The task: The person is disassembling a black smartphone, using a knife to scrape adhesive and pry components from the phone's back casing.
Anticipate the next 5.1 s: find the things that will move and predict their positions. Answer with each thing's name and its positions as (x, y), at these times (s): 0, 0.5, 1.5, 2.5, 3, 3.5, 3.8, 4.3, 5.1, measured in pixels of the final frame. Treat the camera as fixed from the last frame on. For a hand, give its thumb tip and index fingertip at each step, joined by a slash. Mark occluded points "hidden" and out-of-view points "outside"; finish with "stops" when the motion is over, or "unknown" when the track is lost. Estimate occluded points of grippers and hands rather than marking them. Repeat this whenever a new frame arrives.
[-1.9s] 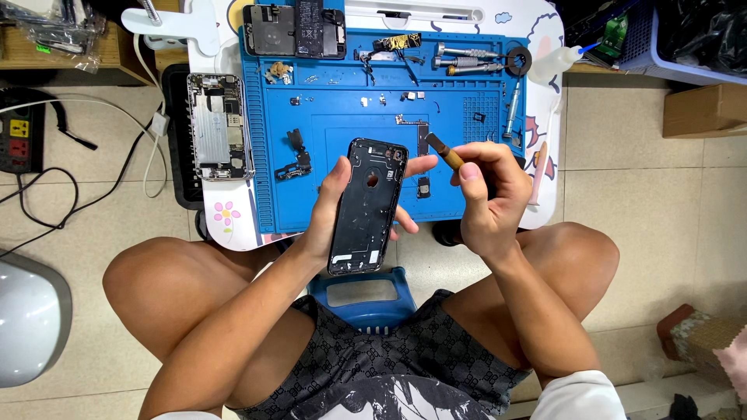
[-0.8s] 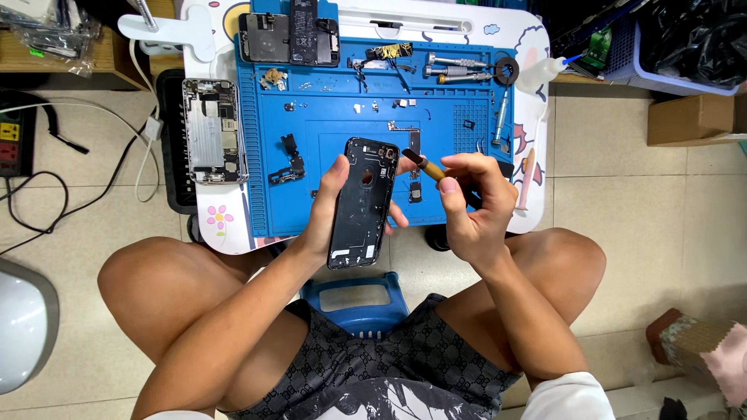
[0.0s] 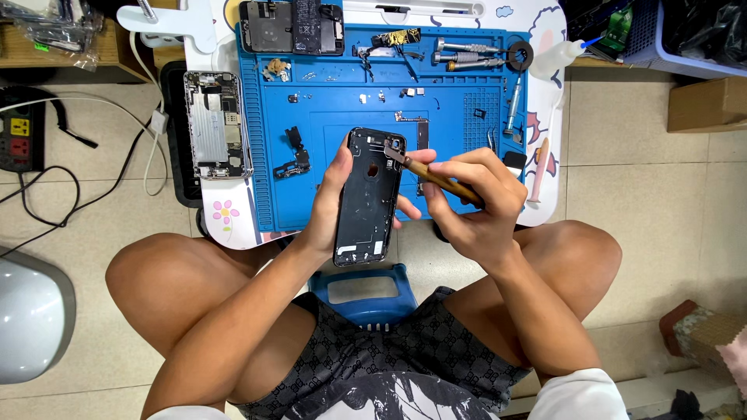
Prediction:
black phone back casing: (369, 196) (365, 193) (363, 181) (368, 182) (373, 182) (369, 190) (370, 193) (367, 182) (379, 184)
wooden-handled scraping knife: (439, 180) (446, 180) (444, 177) (440, 173) (450, 173) (447, 175) (454, 164) (480, 157) (474, 157)
left hand: (348, 152)/(387, 131) (341, 147)/(380, 121) (332, 137)/(385, 119) (345, 134)/(414, 137) (349, 131)/(416, 139) (348, 140)/(409, 147) (354, 148)/(407, 149) (347, 139)/(383, 122) (354, 134)/(417, 138)
right hand: (424, 174)/(428, 167) (434, 175)/(438, 171) (454, 181)/(453, 175) (437, 177)/(439, 166) (444, 175)/(449, 164) (447, 176)/(455, 171) (449, 166)/(463, 165) (510, 157)/(492, 149) (472, 154)/(463, 150)

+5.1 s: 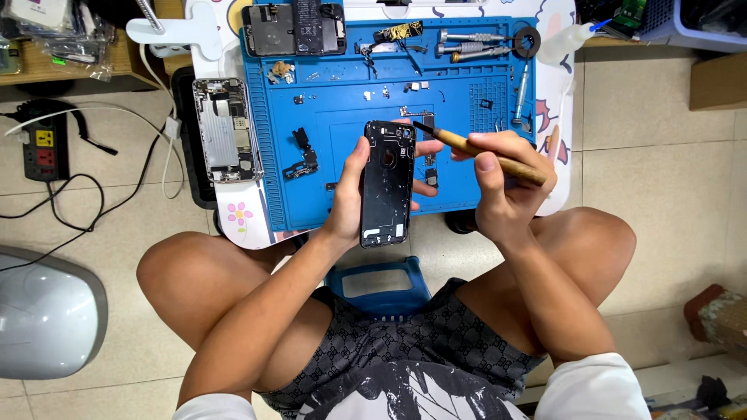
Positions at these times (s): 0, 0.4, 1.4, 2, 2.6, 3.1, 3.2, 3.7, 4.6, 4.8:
wooden-handled scraping knife: (481, 153) (477, 188) (467, 190) (476, 208) (464, 213) (464, 212) (465, 211) (461, 205) stops
left hand: (360, 135)/(423, 135) (369, 140)/(427, 130) (367, 148)/(420, 127) (352, 146)/(399, 114) (347, 147)/(393, 115) (355, 144)/(400, 113) (354, 145)/(399, 114) (348, 146)/(382, 121) (355, 148)/(404, 128) (356, 148)/(401, 125)
right hand: (479, 150)/(470, 146) (453, 175)/(463, 166) (437, 175)/(439, 164) (444, 188)/(451, 190) (436, 197)/(438, 201) (437, 196)/(439, 200) (436, 195)/(439, 196) (436, 187)/(427, 185) (431, 186)/(425, 178) (433, 184)/(426, 177)

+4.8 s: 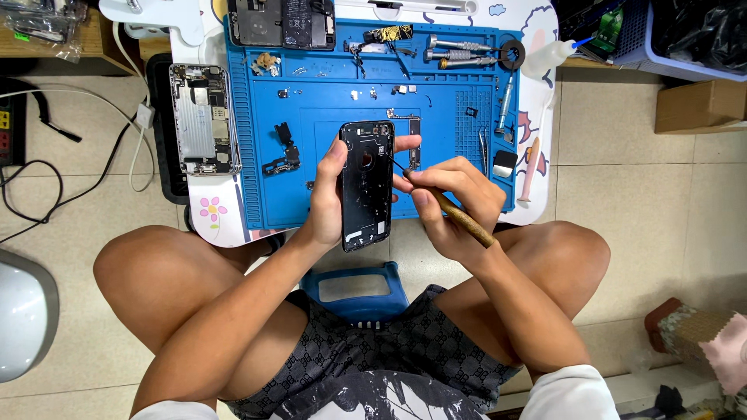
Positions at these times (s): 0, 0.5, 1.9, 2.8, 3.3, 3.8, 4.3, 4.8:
wooden-handled scraping knife: (445, 203) (437, 207) (438, 207) (426, 203) (430, 198) (431, 197) (434, 195) (444, 191)
left hand: (339, 145)/(386, 126) (339, 142)/(393, 125) (346, 145)/(399, 135) (342, 147)/(394, 135) (351, 153)/(400, 140) (353, 153)/(400, 139) (355, 156)/(404, 135) (349, 147)/(403, 156)

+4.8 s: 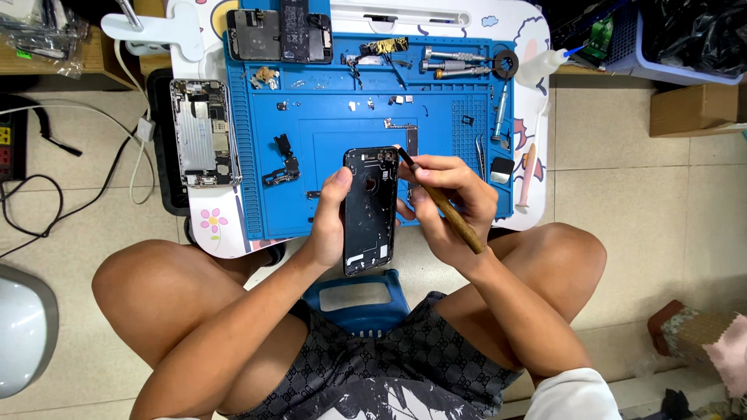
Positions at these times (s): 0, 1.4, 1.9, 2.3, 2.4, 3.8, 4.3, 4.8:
wooden-handled scraping knife: (441, 201) (453, 198) (440, 201) (451, 207) (451, 208) (460, 210) (460, 213) (453, 212)
left hand: (347, 160)/(400, 168) (345, 159)/(387, 132) (342, 155)/(390, 130) (339, 158)/(376, 133) (337, 158)/(376, 134) (339, 170)/(369, 136) (344, 180)/(358, 147) (351, 178)/(363, 150)
right hand: (412, 187)/(414, 181) (442, 187)/(427, 180) (417, 192)/(425, 179) (434, 193)/(425, 185) (438, 193)/(425, 186) (456, 203)/(436, 189) (451, 202)/(432, 188) (443, 203)/(425, 191)

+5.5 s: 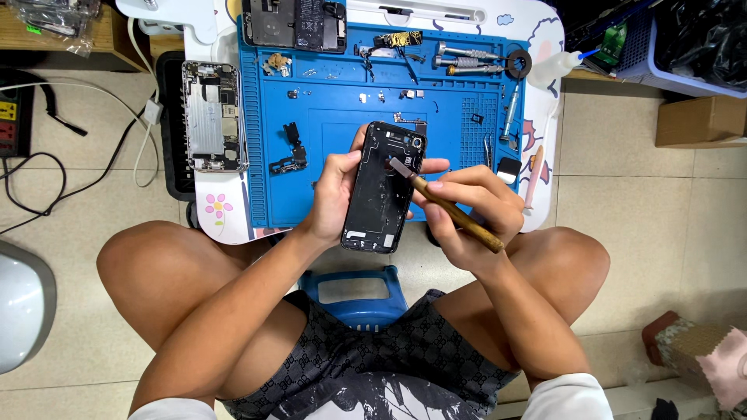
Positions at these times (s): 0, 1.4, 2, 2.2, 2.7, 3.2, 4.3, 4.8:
black phone back casing: (383, 188) (387, 190) (388, 184) (388, 185) (393, 174) (403, 182) (402, 191) (402, 189)
wooden-handled scraping knife: (447, 205) (477, 203) (478, 211) (476, 208) (478, 203) (457, 187) (423, 200) (423, 196)
left hand: (362, 151)/(392, 133) (369, 145)/(403, 123) (364, 139)/(413, 130) (376, 150)/(410, 129) (381, 145)/(400, 126) (396, 154)/(406, 110) (391, 166)/(381, 142) (392, 167)/(382, 134)
right hand: (426, 199)/(427, 187) (459, 201)/(461, 188) (477, 212)/(456, 193) (473, 209)/(453, 191) (474, 202)/(454, 184) (439, 182)/(450, 171) (410, 189)/(408, 189) (411, 186)/(409, 187)

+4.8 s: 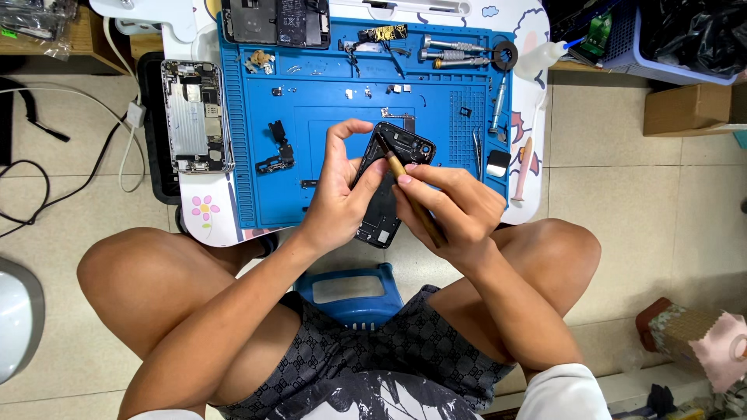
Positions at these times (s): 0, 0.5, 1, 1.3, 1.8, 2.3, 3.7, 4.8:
black phone back casing: (391, 184) (388, 181) (371, 162) (363, 150) (359, 156) (365, 158) (365, 163) (363, 180)
wooden-handled scraping knife: (412, 190) (464, 189) (473, 172) (470, 168) (452, 174) (450, 172) (446, 180) (440, 200)
left hand: (381, 162)/(369, 130) (383, 157)/(376, 132) (374, 144)/(374, 124) (382, 157)/(362, 114) (371, 137)/(371, 131) (364, 139)/(371, 130) (368, 134)/(375, 141) (383, 158)/(372, 157)
right hand: (399, 181)/(397, 182) (460, 193)/(444, 178) (478, 186)/(453, 154) (474, 181)/(449, 148) (452, 181)/(429, 153) (452, 182)/(431, 153) (436, 175)/(428, 157) (407, 175)/(411, 167)

